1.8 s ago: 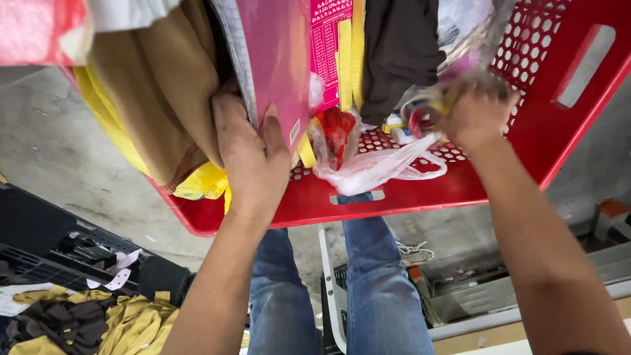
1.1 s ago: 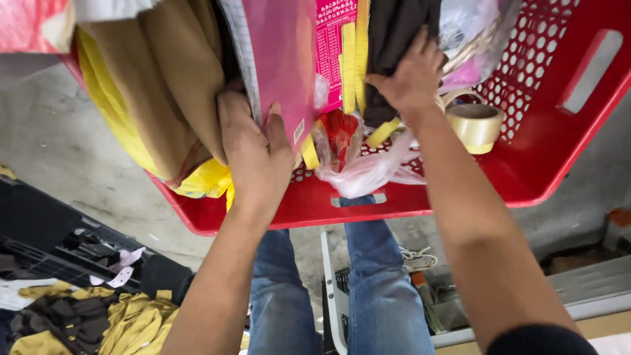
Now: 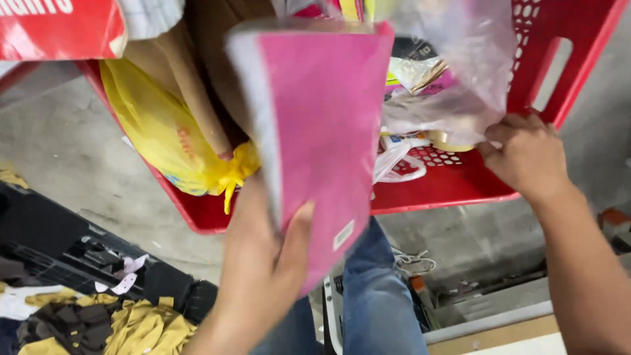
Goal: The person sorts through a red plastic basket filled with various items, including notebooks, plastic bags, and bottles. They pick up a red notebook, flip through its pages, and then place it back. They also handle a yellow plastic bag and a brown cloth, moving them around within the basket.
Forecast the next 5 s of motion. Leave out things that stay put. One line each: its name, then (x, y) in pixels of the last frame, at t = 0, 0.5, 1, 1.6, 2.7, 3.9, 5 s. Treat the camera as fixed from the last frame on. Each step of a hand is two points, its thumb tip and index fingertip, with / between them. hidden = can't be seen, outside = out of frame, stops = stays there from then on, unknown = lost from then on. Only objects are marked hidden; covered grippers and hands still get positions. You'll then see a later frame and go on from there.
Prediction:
pink plastic-covered notebook: (317, 143) (429, 98) (425, 105) (460, 75) (396, 91) (389, 88) (382, 93)
dark brown cloth: (314, 104) (335, 74) (335, 74) (335, 74) (335, 74) hidden hidden
large translucent plastic bag: (449, 69) (470, 11) (477, 54) hidden hidden hidden hidden
left hand: (302, 206)/(292, 169) (459, 172)/(453, 121) (378, 40)/(389, 26) (440, 99)/(434, 62) (332, 74)/(335, 71) (427, 133)/(402, 85) (430, 163)/(399, 106)
right hand: (486, 146)/(487, 138) (443, 108)/(444, 94) (439, 114)/(440, 86) (482, 51)/(485, 23) (461, 118)/(453, 102) (464, 108)/(436, 95) (470, 105)/(447, 90)

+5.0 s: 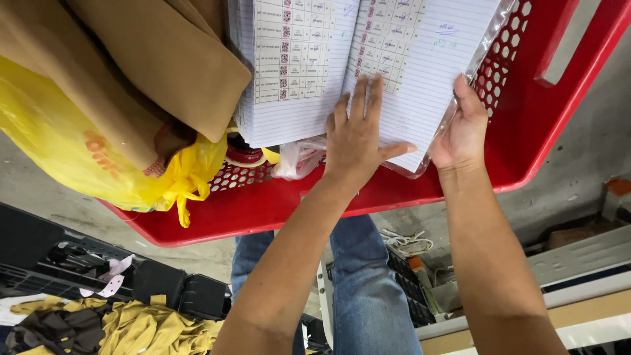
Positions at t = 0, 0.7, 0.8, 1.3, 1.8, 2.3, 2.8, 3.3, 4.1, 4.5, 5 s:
left hand: (416, 146)/(377, 79) (378, 122)/(364, 76) (342, 105)/(304, 70) (430, 203)/(435, 157) (285, 88)/(257, 90) (281, 94)/(263, 79) (284, 93)/(272, 57) (278, 100)/(266, 69) (264, 138)/(252, 114) (257, 134)/(246, 108) (256, 138)/(244, 108)
right hand: (463, 74)/(435, 55) (467, 83)/(441, 65) (465, 84)/(439, 65) (476, 80)/(453, 59) (457, 90)/(465, 60) (444, 100)/(453, 79) (438, 93)/(445, 75) (437, 97)/(443, 74) (442, 101)/(445, 80) (430, 121)/(443, 86) (436, 122)/(440, 98)

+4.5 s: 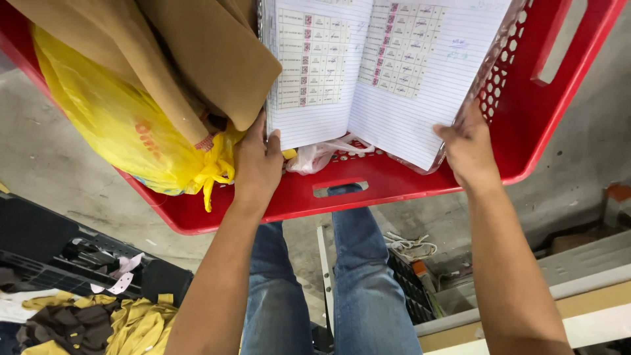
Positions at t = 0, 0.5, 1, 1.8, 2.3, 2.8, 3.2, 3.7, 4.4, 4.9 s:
pink plastic-covered notebook: (367, 67) (367, 66) (363, 68) (363, 70) (365, 71) (362, 75) (364, 71) (364, 74) (387, 70) (427, 61)
left hand: (275, 130)/(264, 107) (273, 134)/(262, 107) (273, 134)/(262, 107) (281, 140)/(273, 107) (281, 141)/(268, 108) (424, 158)/(372, 96) (338, 107)/(282, 79) (393, 143)/(331, 88) (339, 149)/(326, 122) (356, 194)/(354, 170)
right hand: (435, 120)/(447, 88) (440, 122)/(444, 99) (442, 124)/(445, 102) (438, 123)/(439, 112) (433, 127)/(440, 110) (410, 125)/(421, 104) (415, 120)/(422, 108) (422, 119)/(424, 104) (406, 117)/(399, 102) (470, 96)/(463, 72)

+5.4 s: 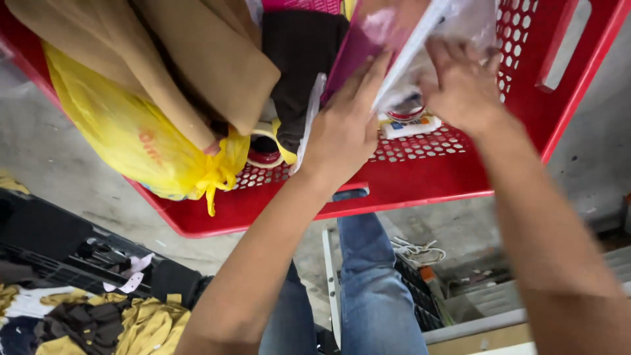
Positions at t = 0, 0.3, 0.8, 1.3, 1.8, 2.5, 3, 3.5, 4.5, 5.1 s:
pink plastic-covered notebook: (386, 49) (402, 45) (432, 30) (424, 34) (412, 41) stops
hot pink spiral notebook: (301, 5) (301, 5) (301, 5) (301, 5) (301, 5) (297, 27) (308, 32) (284, 43) hidden hidden
dark brown cloth: (298, 64) (298, 64) (298, 64) (319, 68) (292, 117) (264, 155) stops
small white plastic bag: (308, 133) (308, 133) (308, 133) (321, 151) (315, 168) (322, 149) stops
large translucent plastic bag: (456, 44) (483, 66) (501, 65) (476, 62) stops
yellow fabric strips: (349, 9) (349, 9) (349, 9) (349, 9) (331, 28) (338, 31) (346, 36) (343, 66) (316, 52) (316, 52)
left hand: (369, 117)/(386, 54) (401, 113)/(412, 78) (482, 94)/(490, 41) (317, 110)/(312, 112) (289, 165)/(285, 163) (308, 60)/(265, 44) (318, 65)/(297, 55) (314, 103)/(299, 83) unknown
right hand: (422, 79)/(426, 40) (474, 130)/(479, 135) (463, 191)/(464, 167) (383, 104)/(366, 47) (316, 87)/(316, 67) (334, 57)/(346, 49) (336, 84)/(353, 60) (346, 89)/(351, 61) unknown

